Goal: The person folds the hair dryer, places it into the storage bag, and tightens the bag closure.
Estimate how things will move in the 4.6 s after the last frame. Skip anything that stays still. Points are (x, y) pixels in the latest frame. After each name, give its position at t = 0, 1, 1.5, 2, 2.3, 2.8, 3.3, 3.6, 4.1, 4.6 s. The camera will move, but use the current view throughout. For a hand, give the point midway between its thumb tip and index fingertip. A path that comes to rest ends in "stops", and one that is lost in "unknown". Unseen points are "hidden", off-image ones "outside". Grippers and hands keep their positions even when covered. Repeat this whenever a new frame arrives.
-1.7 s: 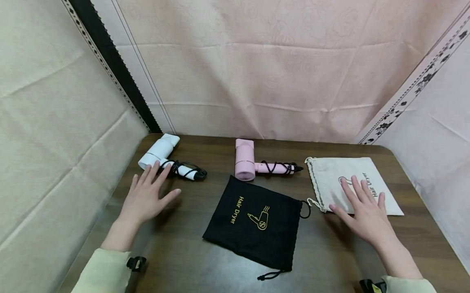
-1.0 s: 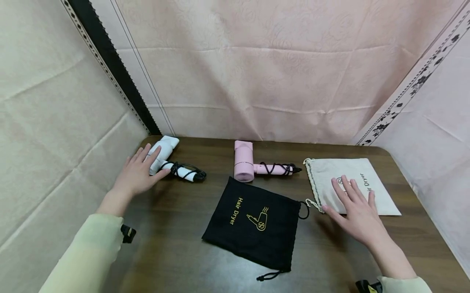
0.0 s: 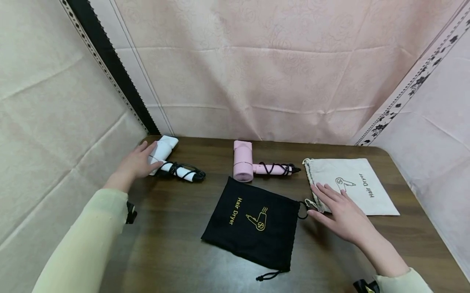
white foldable hair dryer with black cord: (164, 162) (163, 162) (163, 166) (162, 173) (166, 179) (168, 182) (168, 182) (168, 182) (171, 184) (178, 188)
left hand: (158, 152) (157, 154) (155, 159) (155, 169) (160, 178) (158, 177) (154, 177) (153, 184) (157, 192) (167, 197)
right hand: (308, 199) (304, 204) (288, 197) (283, 194) stops

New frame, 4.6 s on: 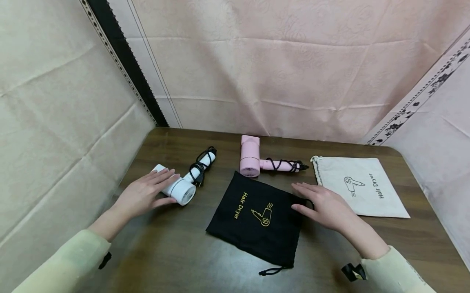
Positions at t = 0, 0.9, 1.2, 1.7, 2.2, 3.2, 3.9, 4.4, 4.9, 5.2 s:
white foldable hair dryer with black cord: (184, 181) (188, 184) (191, 184) (192, 184) (194, 184) (226, 184) (242, 183) (246, 183) (251, 185) (254, 185)
left hand: (174, 190) (179, 191) (182, 192) (184, 193) (186, 192) (218, 192) (234, 191) (236, 191) (240, 190) (244, 191)

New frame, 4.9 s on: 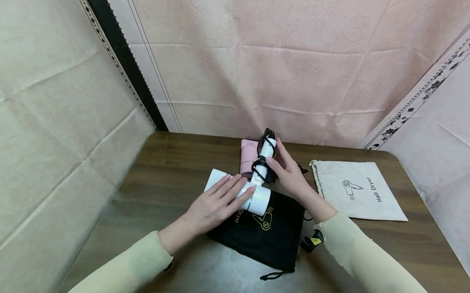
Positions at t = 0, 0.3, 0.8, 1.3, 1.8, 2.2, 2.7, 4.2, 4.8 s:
left hand: (242, 192) (246, 193) (246, 194) (244, 195) (244, 195) (246, 202) (247, 204) (248, 205) (250, 202)
right hand: (271, 148) (271, 144) (267, 142) (263, 142) (259, 144) (254, 151) (253, 153) (249, 161) (250, 158)

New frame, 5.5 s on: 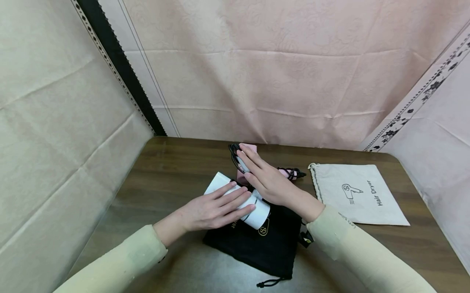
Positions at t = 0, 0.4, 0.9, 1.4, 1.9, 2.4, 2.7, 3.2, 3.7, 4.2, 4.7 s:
white foldable hair dryer with black cord: (247, 192) (245, 194) (243, 196) (232, 190) (208, 186) (197, 186) (196, 189) stops
left hand: (243, 209) (243, 211) (244, 213) (227, 203) (204, 195) (196, 198) (195, 200) (192, 199) (188, 199) (186, 198) (191, 195)
right hand: (241, 164) (238, 170) (237, 175) (240, 168) (259, 173) (266, 184) (268, 189) (271, 195) (274, 202) unknown

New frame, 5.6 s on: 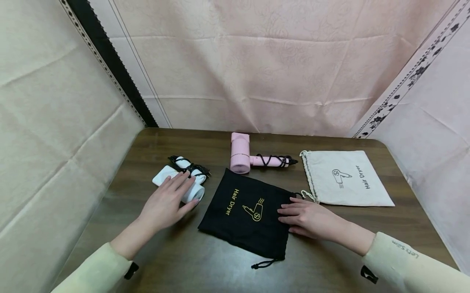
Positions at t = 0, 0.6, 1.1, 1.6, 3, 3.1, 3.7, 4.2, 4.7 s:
black drawstring storage bag: (250, 213) (249, 212) (254, 213) (276, 210) (256, 214) (258, 214) (264, 207) (256, 209) (251, 207)
left hand: (195, 190) (197, 189) (194, 190) (193, 192) (189, 198) (189, 198) (189, 198) (189, 198) (186, 200)
right hand: (282, 225) (279, 216) (281, 202) (298, 191) (263, 194) (270, 192) (269, 180) (244, 182) (238, 179)

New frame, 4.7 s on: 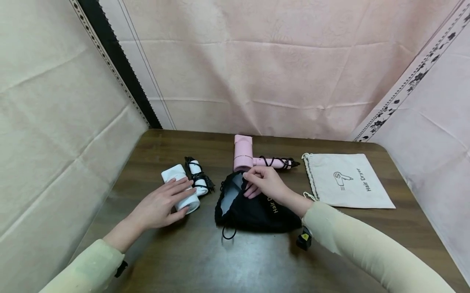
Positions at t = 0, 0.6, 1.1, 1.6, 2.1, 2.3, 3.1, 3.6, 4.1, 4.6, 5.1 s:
white foldable hair dryer with black cord: (189, 184) (189, 182) (192, 182) (192, 183) (192, 183) (192, 183) (191, 185) (189, 183) (201, 191) (204, 201) (218, 214)
left hand: (191, 200) (190, 186) (187, 188) (185, 186) (184, 188) (183, 187) (180, 189) (177, 185) (188, 193) (191, 203) (204, 216)
right hand: (242, 179) (248, 179) (251, 180) (253, 181) unknown

